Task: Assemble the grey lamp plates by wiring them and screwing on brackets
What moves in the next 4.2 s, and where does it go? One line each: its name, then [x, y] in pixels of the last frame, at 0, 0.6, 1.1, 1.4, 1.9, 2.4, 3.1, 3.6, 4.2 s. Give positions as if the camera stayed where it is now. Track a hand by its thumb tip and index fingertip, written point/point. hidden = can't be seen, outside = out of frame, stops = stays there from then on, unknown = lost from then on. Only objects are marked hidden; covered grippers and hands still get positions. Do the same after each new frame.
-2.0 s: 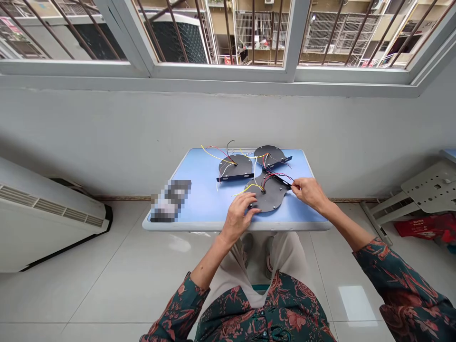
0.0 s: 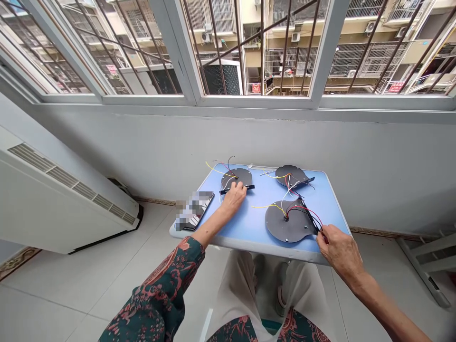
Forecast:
red-handled screwdriver: hidden hidden hidden hidden hidden hidden [365, 229] [310, 186] [304, 193]
left hand: [241, 193]/[243, 194] [242, 185]/[244, 187] [259, 186]/[262, 187] [268, 187]/[268, 188] [299, 236]/[307, 240] [288, 222]/[292, 224] [259, 185]/[264, 186] [255, 181]/[262, 181] [257, 169]/[261, 178]
right hand: [323, 232]/[325, 243] [323, 232]/[324, 243] [322, 232]/[323, 243] [322, 233]/[322, 243] [320, 234]/[319, 242] [320, 236]/[319, 246] [368, 205]/[368, 201] [316, 172]/[313, 174] [310, 179]/[305, 182]

